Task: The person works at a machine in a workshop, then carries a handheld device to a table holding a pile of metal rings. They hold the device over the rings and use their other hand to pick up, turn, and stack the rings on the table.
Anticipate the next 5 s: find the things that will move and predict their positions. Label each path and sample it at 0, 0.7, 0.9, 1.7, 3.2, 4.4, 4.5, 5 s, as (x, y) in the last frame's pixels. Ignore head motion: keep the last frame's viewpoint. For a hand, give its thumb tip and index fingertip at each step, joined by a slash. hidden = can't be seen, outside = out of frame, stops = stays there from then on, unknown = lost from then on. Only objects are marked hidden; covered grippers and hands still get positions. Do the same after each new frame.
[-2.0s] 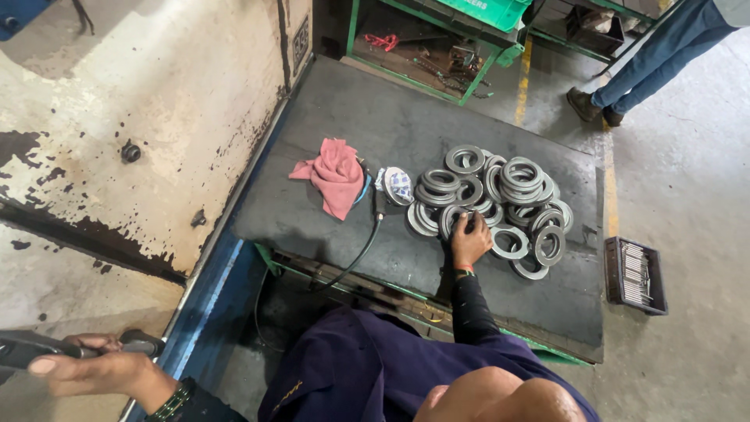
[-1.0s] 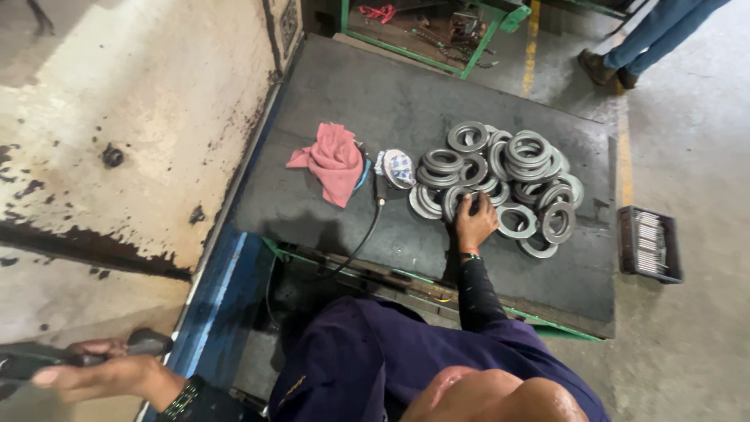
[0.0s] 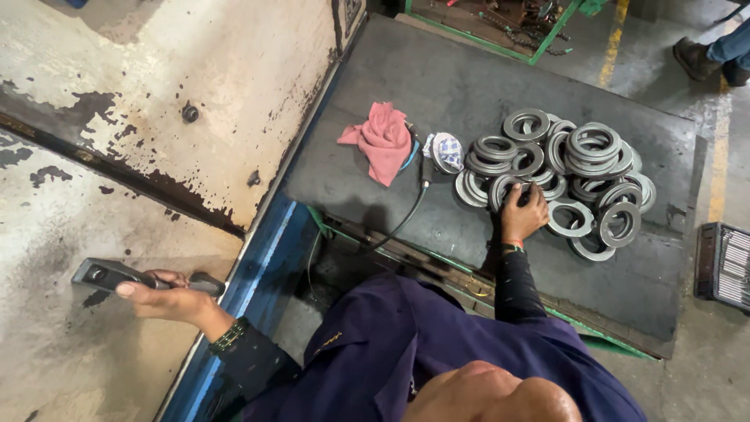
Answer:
grey metal ring: (509, 193) (509, 193) (509, 193) (509, 193) (511, 197) (536, 230) (537, 234) (530, 229)
left hand: (118, 292)/(160, 277) (117, 292)/(142, 261) (117, 292)/(142, 264) (117, 293)/(137, 262) (118, 295)/(142, 263) (95, 272)/(140, 270) (93, 270)/(137, 268) (65, 263)/(123, 261)
right hand: (517, 182)/(534, 180) (516, 184)/(534, 180) (517, 184)/(535, 181) (515, 186)/(534, 179) (518, 190)/(535, 182) (558, 225)/(561, 225) (548, 230)/(564, 224) (499, 230)/(533, 214)

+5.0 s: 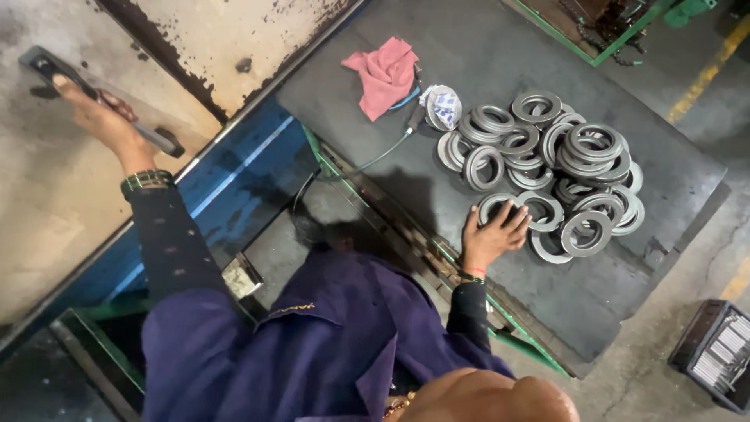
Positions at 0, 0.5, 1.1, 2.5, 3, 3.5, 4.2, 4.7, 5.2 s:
left hand: (34, 65)/(95, 92) (22, 53)/(89, 80) (27, 53)/(93, 83) (37, 57)/(98, 83) (38, 58)/(96, 82) (35, 55)/(92, 75) (33, 54)/(93, 81) (36, 53)/(96, 79) (38, 50)/(98, 78)
right hand: (473, 207)/(511, 201) (474, 205)/(497, 210) (476, 206)/(493, 213) (477, 205)/(494, 214) (476, 205)/(492, 213) stops

